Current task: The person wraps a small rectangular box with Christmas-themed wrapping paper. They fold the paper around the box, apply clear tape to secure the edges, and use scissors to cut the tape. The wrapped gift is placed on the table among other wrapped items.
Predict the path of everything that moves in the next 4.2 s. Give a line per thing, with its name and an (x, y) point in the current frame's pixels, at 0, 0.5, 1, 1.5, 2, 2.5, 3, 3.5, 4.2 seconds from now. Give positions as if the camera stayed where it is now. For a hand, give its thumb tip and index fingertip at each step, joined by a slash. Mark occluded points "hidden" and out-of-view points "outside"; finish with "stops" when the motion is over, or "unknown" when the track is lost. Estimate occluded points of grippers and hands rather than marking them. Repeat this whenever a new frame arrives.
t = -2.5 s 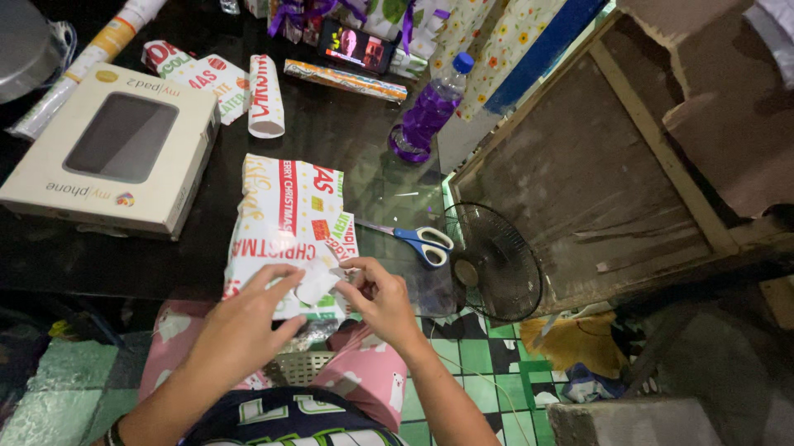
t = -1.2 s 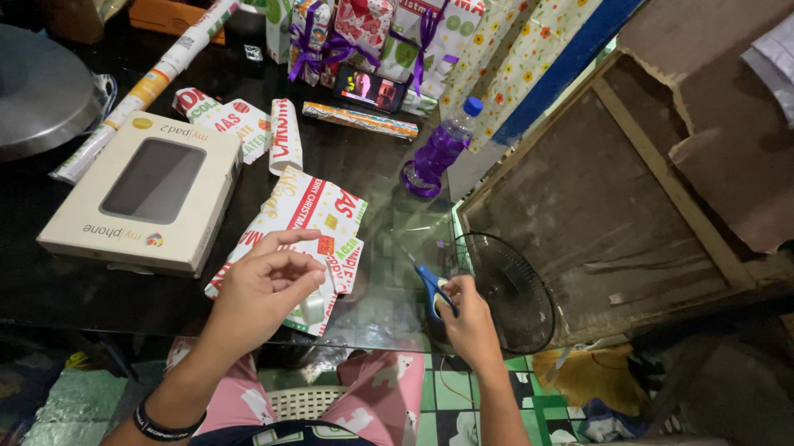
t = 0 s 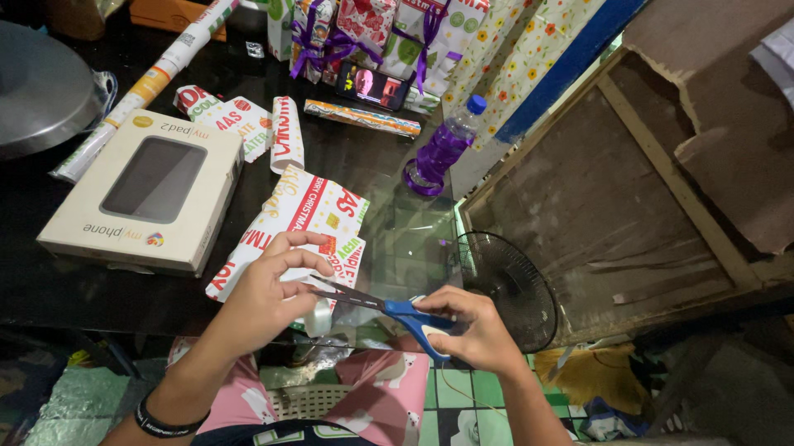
blue-handled scissors: (397, 311) (391, 309) (394, 302) (425, 260) (415, 256) stops
clear tape roll: (318, 318) (317, 325) (312, 331) (199, 228) (174, 242) (153, 266) (150, 278) stops
left hand: (315, 297)/(328, 277) (320, 306)/(331, 284) (317, 306)/(325, 288) (193, 208)/(176, 166) (166, 222)/(126, 156) (166, 245)/(141, 178) (171, 242)/(142, 174) (289, 336)/(310, 285) (321, 313)/(326, 267)
right hand: (426, 340)/(421, 306) (421, 336)/(414, 303) (424, 328)/(417, 298) (433, 283)/(440, 275) (240, 304)/(249, 261) (157, 281)/(168, 291) (181, 292)/(179, 285) (322, 283)/(308, 281) (345, 283)/(341, 285)

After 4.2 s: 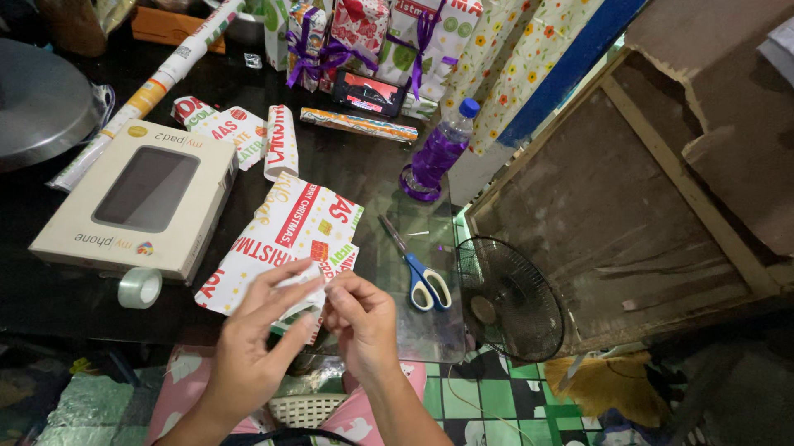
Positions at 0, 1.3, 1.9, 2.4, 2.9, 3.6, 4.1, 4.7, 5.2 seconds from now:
small folded wrapping paper piece: (308, 294) (308, 294) (308, 294) (307, 296) (306, 299) (301, 304) stops
left hand: (309, 321)/(314, 275) (312, 309)/(296, 250) (305, 326)/(293, 253) (295, 308)/(292, 258) (288, 360)/(296, 323) (290, 361)/(296, 322) (295, 361)/(291, 310) (296, 358)/(286, 311) (296, 355)/(289, 304)
right hand: (336, 291)/(332, 293) (330, 303)/(328, 301) (328, 323)/(326, 307) (343, 304)/(342, 289) (341, 321)/(309, 302) (329, 329)/(303, 298) (329, 333)/(302, 300) (330, 318)/(323, 302) (307, 329)/(306, 308)

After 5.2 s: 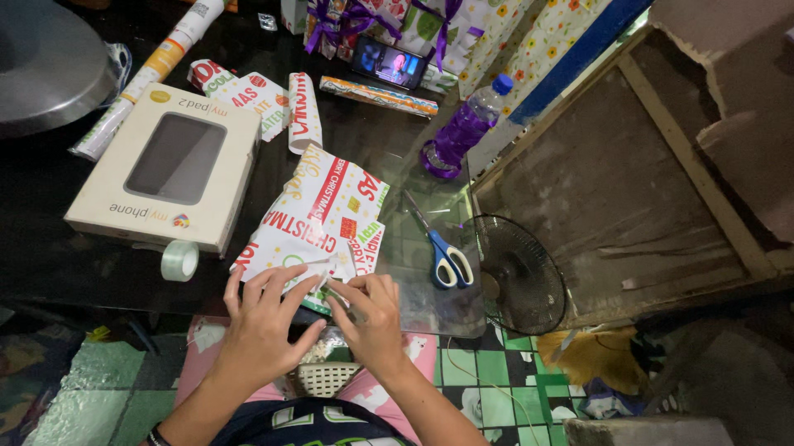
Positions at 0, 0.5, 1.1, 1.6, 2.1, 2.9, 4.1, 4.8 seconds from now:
left hand: (320, 327)/(315, 278) (324, 294)/(319, 286) (315, 307)/(317, 297) (317, 305)/(319, 284) (319, 301)/(321, 277) (319, 297)/(317, 264) (318, 297)/(315, 262) (318, 300)/(318, 278)
right hand: (330, 302)/(331, 282) (338, 295)/(338, 280) (330, 292)/(329, 277) (331, 295)/(331, 280) (345, 290)/(340, 274) (338, 272)/(342, 265) (337, 284)/(330, 269) (345, 283)/(336, 268)

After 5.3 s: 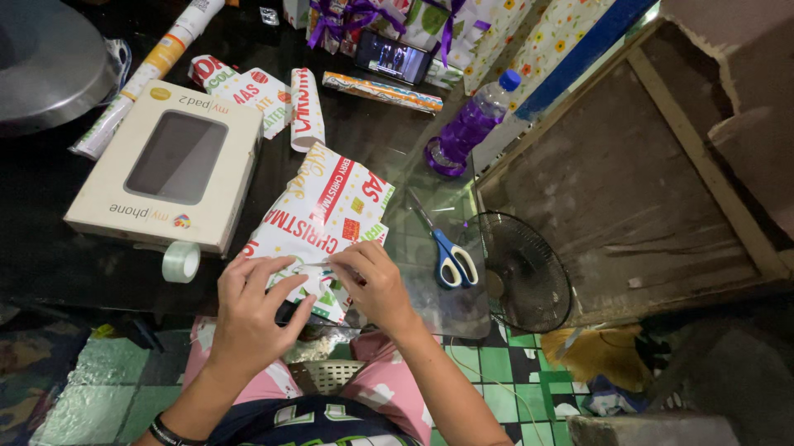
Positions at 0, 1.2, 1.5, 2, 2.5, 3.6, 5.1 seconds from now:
left hand: (309, 298)/(302, 277) (293, 278)/(293, 260) (286, 282)/(287, 271) (290, 287)/(295, 276) (294, 293)/(305, 275) (301, 280)/(295, 273) (288, 282)/(283, 269)
right hand: (334, 267)/(335, 257) (320, 273)/(308, 260) (319, 266)/(306, 254) (326, 270)/(311, 265) (324, 273)/(307, 266) (317, 274)/(302, 265) (335, 278)/(329, 256)

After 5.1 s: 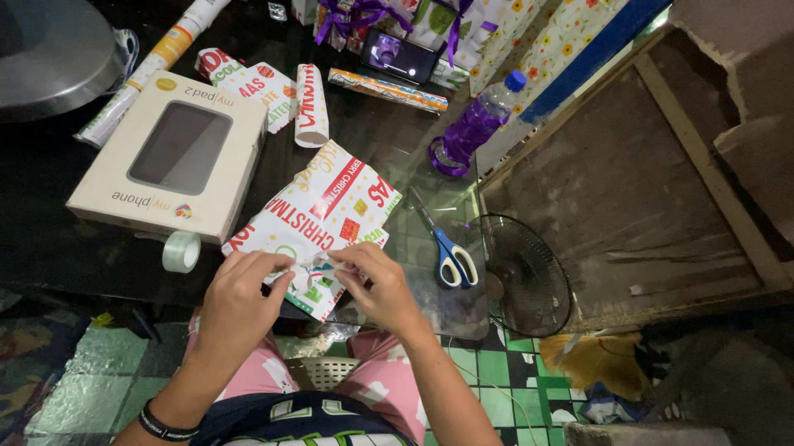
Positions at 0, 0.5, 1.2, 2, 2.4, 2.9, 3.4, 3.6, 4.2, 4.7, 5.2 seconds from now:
left hand: (291, 277)/(287, 265) (286, 287)/(293, 275) (287, 292)/(298, 271) (300, 278)/(295, 272) (304, 279)/(296, 273) (303, 280)/(290, 268) (301, 282)/(276, 248) (301, 281)/(273, 242) (215, 269)/(183, 255) (177, 243)/(166, 227) (157, 239)/(161, 222)
right hand: (337, 275)/(332, 253) (337, 278)/(334, 261) (337, 276)/(336, 258) (336, 278)/(334, 259) (337, 279)/(334, 260) (336, 280)/(334, 261) (339, 292)/(312, 277) (340, 291)/(316, 276) (286, 267)/(284, 247) (192, 247)/(198, 252) (193, 241)/(185, 240)

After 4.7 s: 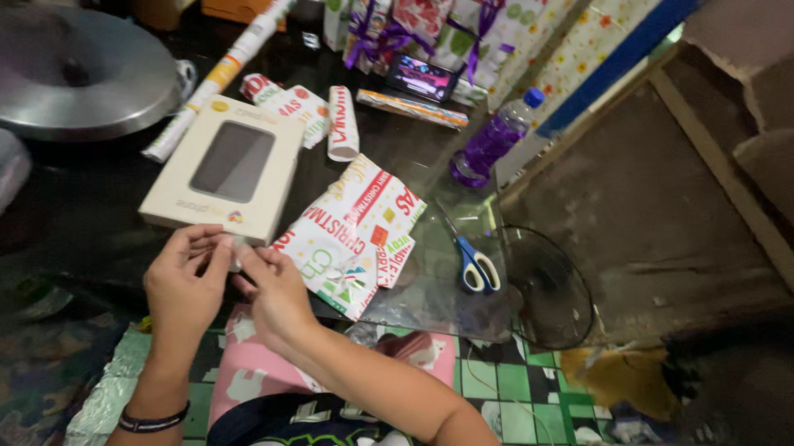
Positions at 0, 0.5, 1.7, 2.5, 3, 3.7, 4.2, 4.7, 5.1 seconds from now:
blue-handled scissors: (468, 253) (468, 253) (473, 254) (470, 285) (465, 285) (453, 287) (451, 287) (459, 277) (451, 235)
clear tape roll: (234, 253) (228, 250) (373, 289) (381, 278) (385, 271) (386, 284) (385, 287) (374, 291) (331, 277)
left hand: (227, 242)/(218, 228) (211, 239)/(214, 224) (375, 259)/(378, 257) (394, 273)/(393, 246) (390, 275)/(390, 250) (393, 282)/(395, 258) (393, 282)/(396, 258) (383, 277)/(391, 249) (336, 255)/(333, 220)
right hand: (240, 246)/(243, 253) (240, 242)/(233, 241) (467, 271)/(482, 251) (480, 331)/(480, 304) (490, 330)/(484, 310) (489, 330)/(476, 308) (486, 329)/(473, 307) (484, 312)/(480, 294) (454, 260)/(465, 247)

